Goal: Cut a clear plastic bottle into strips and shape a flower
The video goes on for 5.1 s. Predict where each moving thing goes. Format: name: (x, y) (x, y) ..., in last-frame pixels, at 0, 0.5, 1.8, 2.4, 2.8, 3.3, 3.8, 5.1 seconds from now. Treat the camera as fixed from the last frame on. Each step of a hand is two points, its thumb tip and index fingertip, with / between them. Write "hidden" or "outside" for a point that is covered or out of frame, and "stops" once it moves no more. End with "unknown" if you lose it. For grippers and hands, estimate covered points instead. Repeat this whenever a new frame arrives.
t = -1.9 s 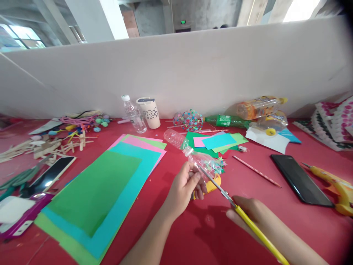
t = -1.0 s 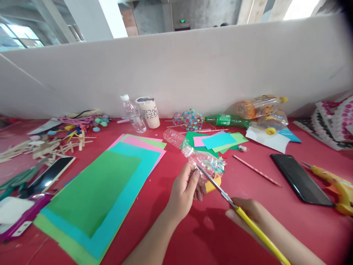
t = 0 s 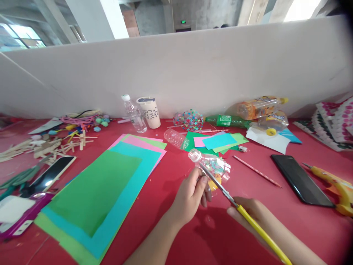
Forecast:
clear plastic bottle top cut into strips: (211, 167) (209, 165) (191, 155) (193, 156) (198, 159) (202, 164) (201, 164) (205, 165)
left hand: (205, 177)/(207, 186) (205, 177)/(207, 185) (196, 170)/(191, 169) (195, 170)/(191, 170) (195, 169)/(195, 175) (199, 171)/(199, 178) (202, 174)/(202, 180) (203, 175)/(203, 183)

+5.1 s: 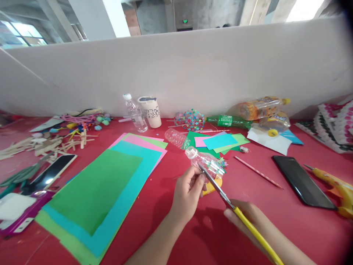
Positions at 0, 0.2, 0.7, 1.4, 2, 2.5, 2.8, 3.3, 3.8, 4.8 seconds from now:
clear plastic bottle top cut into strips: (207, 165) (206, 164) (208, 168) (209, 169) (207, 169) (210, 164) (207, 162) (186, 152) (178, 148) hidden
scissors with yellow and red handles: (233, 207) (234, 207) (235, 205) (234, 207) (235, 207) (236, 204) (238, 195) (251, 187) (262, 178) (273, 200)
left hand: (204, 175)/(204, 183) (204, 175)/(203, 184) (207, 179)/(207, 186) (205, 180)/(206, 187) (205, 180)/(205, 187) (205, 178)/(206, 181) (194, 168)/(183, 154) (178, 159)/(180, 160) (179, 159)/(186, 161) unknown
right hand: (221, 209)/(237, 220) (221, 209)/(239, 221) (224, 209)/(240, 220) (221, 212)/(239, 221) (220, 211)/(240, 221) (222, 203)/(240, 215) (228, 200)/(241, 203) (238, 185)/(244, 189) (257, 182)/(259, 177) (260, 185)/(261, 176)

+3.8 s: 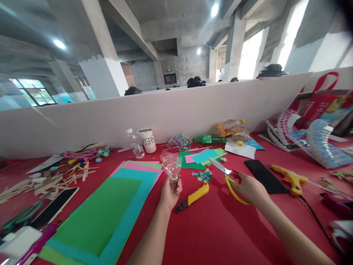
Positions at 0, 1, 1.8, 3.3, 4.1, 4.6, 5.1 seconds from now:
clear plastic bottle top cut into strips: (172, 165) hidden (187, 174) (209, 190) (205, 178) (199, 173) (202, 176)
scissors with yellow and red handles: (232, 176) (240, 189) (240, 185) stops
yellow utility knife: (194, 197) (194, 197) (197, 200) (213, 168) stops
right hand: (235, 183)/(236, 179) (236, 184)/(237, 177) (208, 204)/(199, 195) (210, 200)/(207, 188) (230, 173)/(224, 169) (221, 181)/(219, 179) (213, 193)/(209, 192)

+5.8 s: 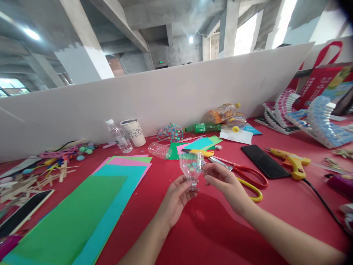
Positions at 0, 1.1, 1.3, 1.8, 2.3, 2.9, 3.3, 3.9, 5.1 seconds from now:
clear plastic bottle top cut into strips: (192, 167) (198, 172) (198, 172) (198, 172) (196, 170) (192, 167) (194, 168) (193, 168) (196, 171)
left hand: (192, 181)/(193, 180) (197, 184)/(205, 189) (197, 184)/(205, 189) (197, 184)/(204, 190) (199, 186)/(204, 185) (195, 183)/(199, 183) (198, 183)/(202, 187) (199, 185)/(201, 187) (203, 190)/(205, 191)
right hand: (206, 176)/(203, 171) (203, 183)/(205, 187) (203, 183)/(205, 188) (203, 184)/(204, 188) (204, 183)/(206, 189) (205, 184)/(199, 183) (204, 184)/(199, 180) (204, 182)/(199, 176) (202, 185)/(205, 191)

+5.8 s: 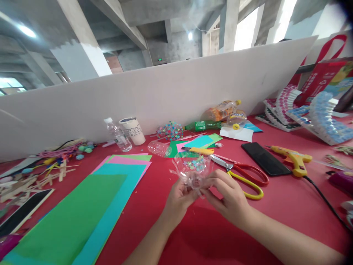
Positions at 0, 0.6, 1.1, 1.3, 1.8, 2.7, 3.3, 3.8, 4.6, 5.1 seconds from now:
clear plastic bottle top cut into strips: (195, 173) (191, 169) (195, 165) (196, 166) (200, 170) (196, 165) (210, 84) (196, 92) (201, 98) (209, 111)
left hand: (201, 190)/(199, 177) (199, 185)/(197, 175) (201, 185)/(202, 179) (201, 185)/(202, 183) (202, 187)/(206, 191) (201, 185)/(200, 184) (217, 118)/(218, 122) (206, 124)/(207, 128) (208, 125)/(207, 128) (203, 135)/(207, 138)
right hand: (207, 189)/(203, 192) (207, 186)/(203, 186) (208, 183)/(202, 175) (208, 181)/(202, 174) (207, 177)/(202, 172) (210, 176)/(204, 170) (238, 96)/(232, 72) (216, 115)/(209, 98) (222, 113)/(211, 101) (226, 109)/(220, 94)

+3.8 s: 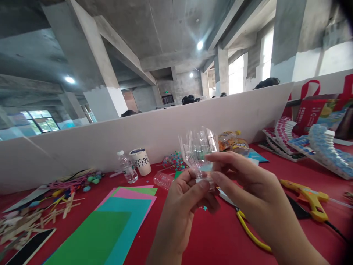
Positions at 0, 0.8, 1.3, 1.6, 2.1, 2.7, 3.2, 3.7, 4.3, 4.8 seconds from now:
clear plastic bottle top cut into strips: (200, 153) (204, 155) (211, 162) (215, 164) (217, 166) (211, 164) (212, 165) (212, 166) (208, 163) (214, 163)
left hand: (209, 180)/(210, 180) (211, 179)/(211, 178) (208, 185)/(212, 184) (211, 186)/(214, 186) (214, 188)/(213, 187) (209, 184)/(206, 185) (210, 186)/(210, 186) (209, 187)/(209, 186) (208, 182)/(206, 183) (212, 184)/(211, 184)
right hand: (216, 174)/(209, 162) (220, 171)/(211, 159) (224, 165)/(219, 148) (228, 159)/(223, 146) (236, 151)/(226, 151) (237, 153)/(230, 152) (235, 154)/(226, 155) (237, 154)/(232, 158) (237, 164)/(245, 171) (239, 148)/(229, 145)

